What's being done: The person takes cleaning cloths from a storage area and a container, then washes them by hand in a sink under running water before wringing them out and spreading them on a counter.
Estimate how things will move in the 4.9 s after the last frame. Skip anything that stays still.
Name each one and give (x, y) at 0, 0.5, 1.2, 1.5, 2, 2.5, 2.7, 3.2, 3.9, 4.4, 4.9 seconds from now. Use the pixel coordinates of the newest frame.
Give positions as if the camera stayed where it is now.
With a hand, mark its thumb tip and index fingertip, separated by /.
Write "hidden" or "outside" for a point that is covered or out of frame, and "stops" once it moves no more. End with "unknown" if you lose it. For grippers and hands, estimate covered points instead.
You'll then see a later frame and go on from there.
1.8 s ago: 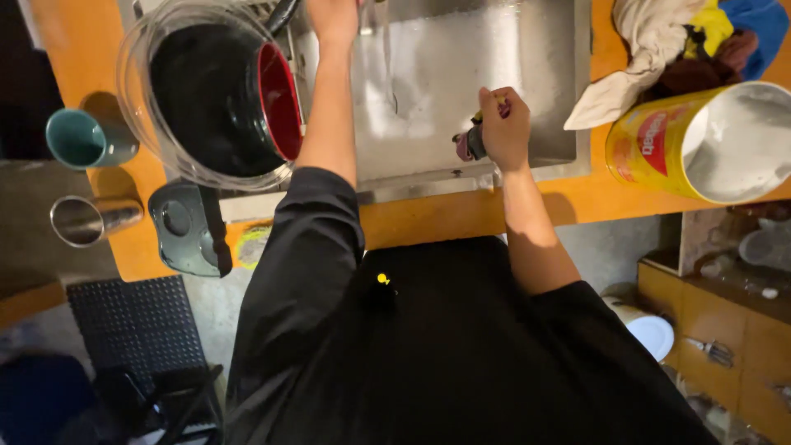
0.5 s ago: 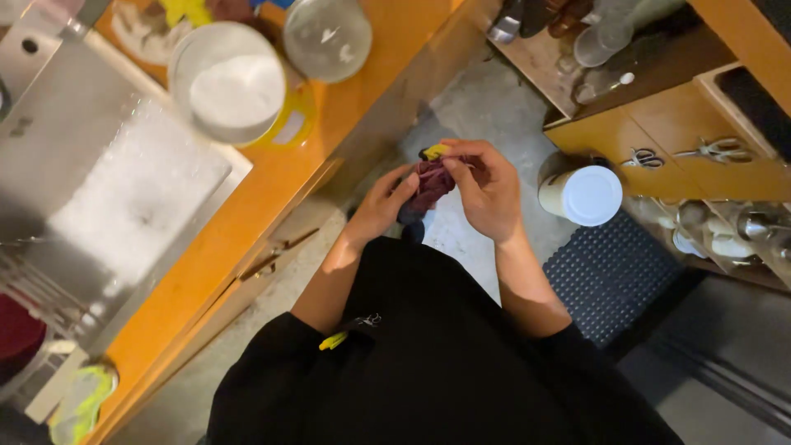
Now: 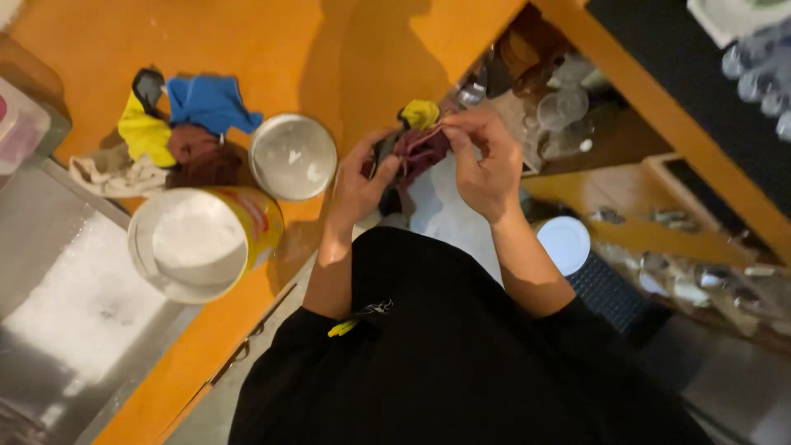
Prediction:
maroon cloth: (421, 150) outside outside outside outside outside outside outside outside outside outside
yellow and grey cloth with holes: (415, 117) (380, 37) (382, 7) (351, 42) outside outside outside outside outside outside (302, 126)
left hand: (396, 164)/(394, 138) (398, 35)/outside outside (311, 41)/(332, 32) outside outside outside outside outside outside (299, 126)/(291, 139)
right hand: (455, 131)/(453, 124) outside outside outside outside outside outside outside outside outside (353, 48)/(343, 43)

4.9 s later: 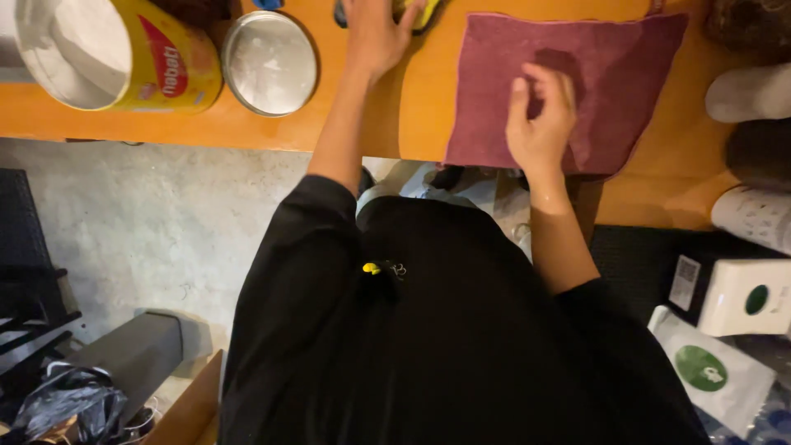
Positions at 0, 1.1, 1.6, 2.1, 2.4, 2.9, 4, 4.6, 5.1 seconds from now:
yellow and grey cloth with holes: (402, 12) (469, 153) (479, 157) (481, 150) (487, 167) (488, 192) (483, 94) (464, 101) (459, 106)
left hand: (423, 6)/outside (447, 142)/(457, 118) (428, 126)/(437, 125) (399, 111)/(396, 132) (427, 172)/(421, 146) (417, 158)/(427, 154) (426, 66)/(428, 23) (402, 69)/(403, 37) unknown
right hand: (521, 83)/(529, 68) (558, 151)/(549, 137) (560, 162)/(565, 157) (591, 125)/(582, 126) (597, 127)/(586, 128) (594, 143)/(582, 137) (552, 28)/(568, 22) (536, 51)/(548, 37) (540, 51)/(549, 27)

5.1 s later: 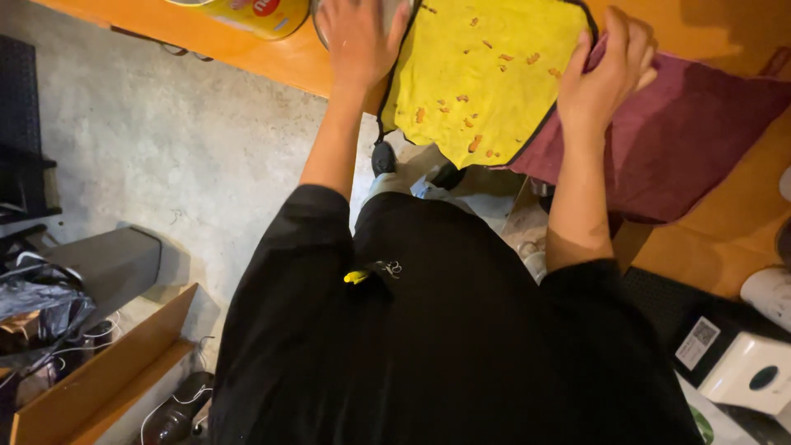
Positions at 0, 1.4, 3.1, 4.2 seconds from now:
yellow and grey cloth with holes: (480, 80) (578, 50) stops
right hand: (577, 42)/(593, 18) outside outside outside

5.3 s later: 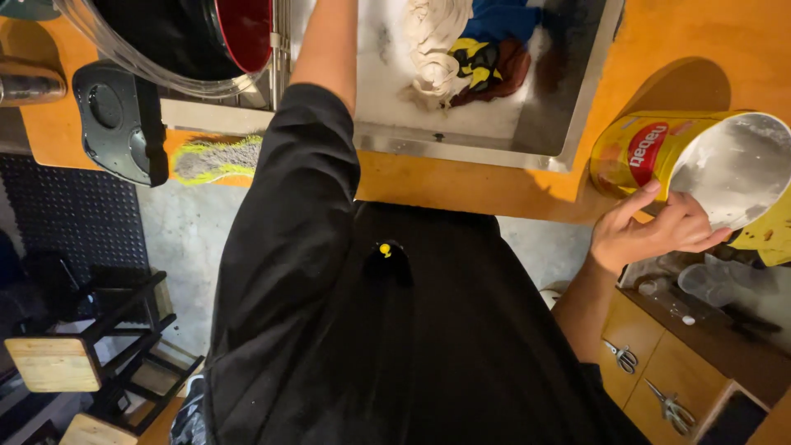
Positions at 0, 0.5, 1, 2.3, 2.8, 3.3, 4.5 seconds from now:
bunch of beige, yellow, blue and brown cloths: (472, 49) (472, 49) (472, 49) (369, 5) outside outside outside
right hand: (654, 192)/(663, 188) (482, 64)/(468, 80) outside outside outside outside outside

